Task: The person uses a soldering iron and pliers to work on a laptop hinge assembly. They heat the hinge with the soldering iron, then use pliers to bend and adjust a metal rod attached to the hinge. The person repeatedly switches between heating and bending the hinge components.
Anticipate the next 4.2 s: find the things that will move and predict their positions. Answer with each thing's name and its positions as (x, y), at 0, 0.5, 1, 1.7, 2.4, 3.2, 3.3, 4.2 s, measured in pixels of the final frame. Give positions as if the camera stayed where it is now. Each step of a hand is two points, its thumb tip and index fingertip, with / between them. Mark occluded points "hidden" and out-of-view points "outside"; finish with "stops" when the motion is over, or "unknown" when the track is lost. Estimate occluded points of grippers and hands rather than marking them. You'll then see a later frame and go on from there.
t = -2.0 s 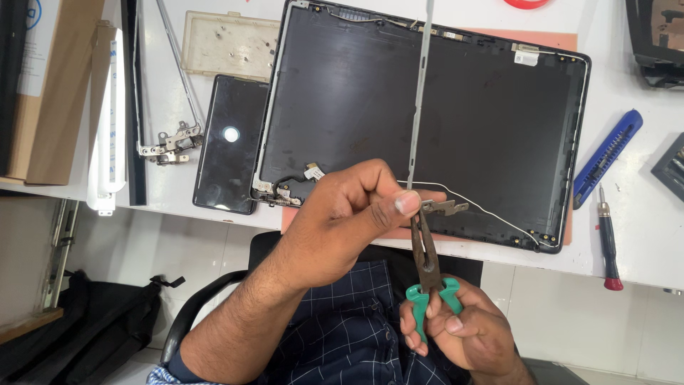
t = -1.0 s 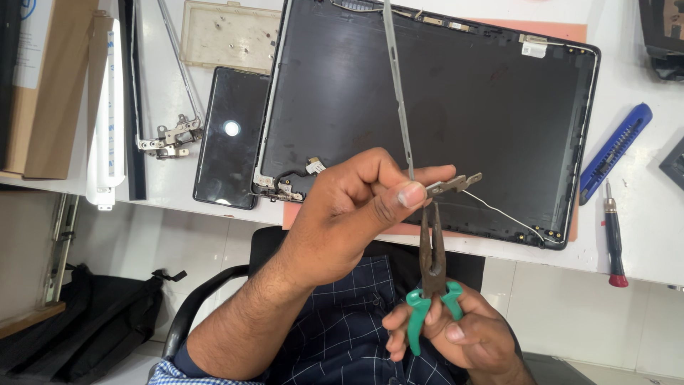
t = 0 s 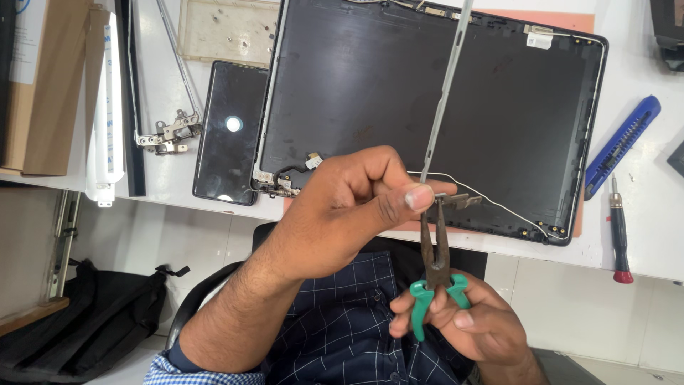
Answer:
green-handled pliers: (437, 275) (469, 269) (494, 254) (510, 247) (505, 241) (512, 232) stops
metal laptop hinge with long rod: (426, 180) (401, 163) (405, 180) (411, 191) (426, 182) (432, 171) (429, 171) (435, 160)
left hand: (413, 194)/(404, 212) (403, 180)/(407, 194) (403, 196)/(410, 205) (406, 205)/(420, 225) (418, 201)/(424, 227) (426, 187)/(429, 216) (425, 188)/(426, 216) (422, 178)/(424, 209)
right hand: (461, 321)/(419, 291) (468, 319)/(451, 286) (506, 273)/(508, 263) (526, 273)/(531, 256) (518, 265)/(522, 253) (523, 249)/(525, 237) (522, 249)/(525, 238) (524, 258)/(531, 248)

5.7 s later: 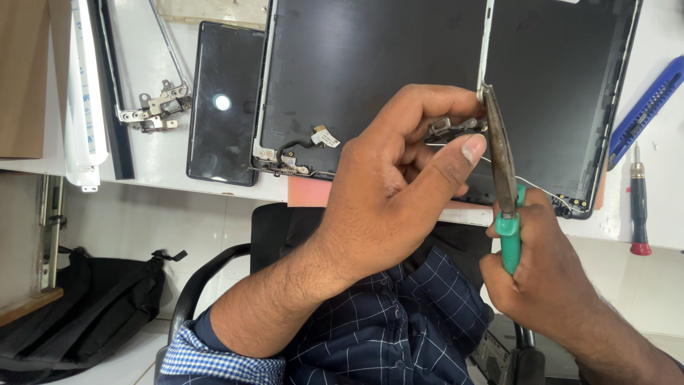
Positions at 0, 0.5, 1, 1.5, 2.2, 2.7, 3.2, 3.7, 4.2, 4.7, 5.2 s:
green-handled pliers: (507, 198) (504, 199) (487, 195) (547, 202) (669, 205) (674, 219) outside outside outside outside outside
metal laptop hinge with long rod: (481, 98) (480, 97) (467, 100) (581, 61) outside outside outside outside outside (456, 8) (444, 10)
black screwdriver with red cap: (638, 205) (638, 205) (638, 205) (638, 205) (638, 205) (638, 205) (625, 179) (601, 134) (550, 36) (651, 25) outside
thin white antenna wire: (524, 181) (524, 181) (524, 181) (524, 181) (524, 181) (468, 140) (539, 102) (474, 98) (504, 168) stops
left hand: (474, 146)/(472, 112) (472, 147)/(465, 107) (422, 170)/(385, 96) (440, 201)/(431, 149) (562, 231)/(557, 201) (576, 211)/(609, 188) (625, 234)/(632, 220) outside (579, 125)/outside (635, 122)/outside (619, 117)/(670, 3)
right hand: (497, 254)/(504, 218) (488, 265)/(493, 234) (478, 256)/(481, 224) (499, 267)/(508, 245) (577, 305)/(621, 267) (582, 310)/(631, 283) (657, 342)/outside outside (675, 324)/outside (639, 334)/(666, 285) (633, 334)/(661, 286)

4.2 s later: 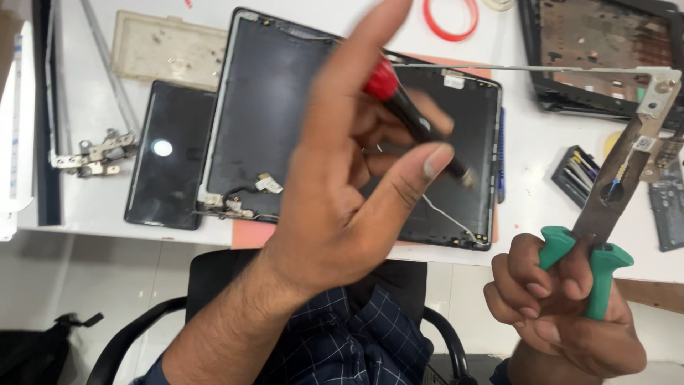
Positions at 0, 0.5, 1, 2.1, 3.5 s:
green-handled pliers: (593, 222) (557, 262) (552, 262) (531, 217) (472, 177)
metal laptop hinge with long rod: (663, 81) (377, 86) (367, 86) (563, 96) (485, 91)
black screwdriver with red cap: (415, 120) (477, 115) (524, 75) (428, 64) hidden
left hand: (450, 176)/(410, 38) (491, 175)/(501, 90) (484, 171)/(491, 102) (477, 170)/(466, 105) (280, 308)/(279, 313)
right hand: (555, 332)/(577, 292) (534, 345)/(540, 298) (529, 345)/(536, 299) (519, 337)/(527, 287) (467, 215)/(446, 237)

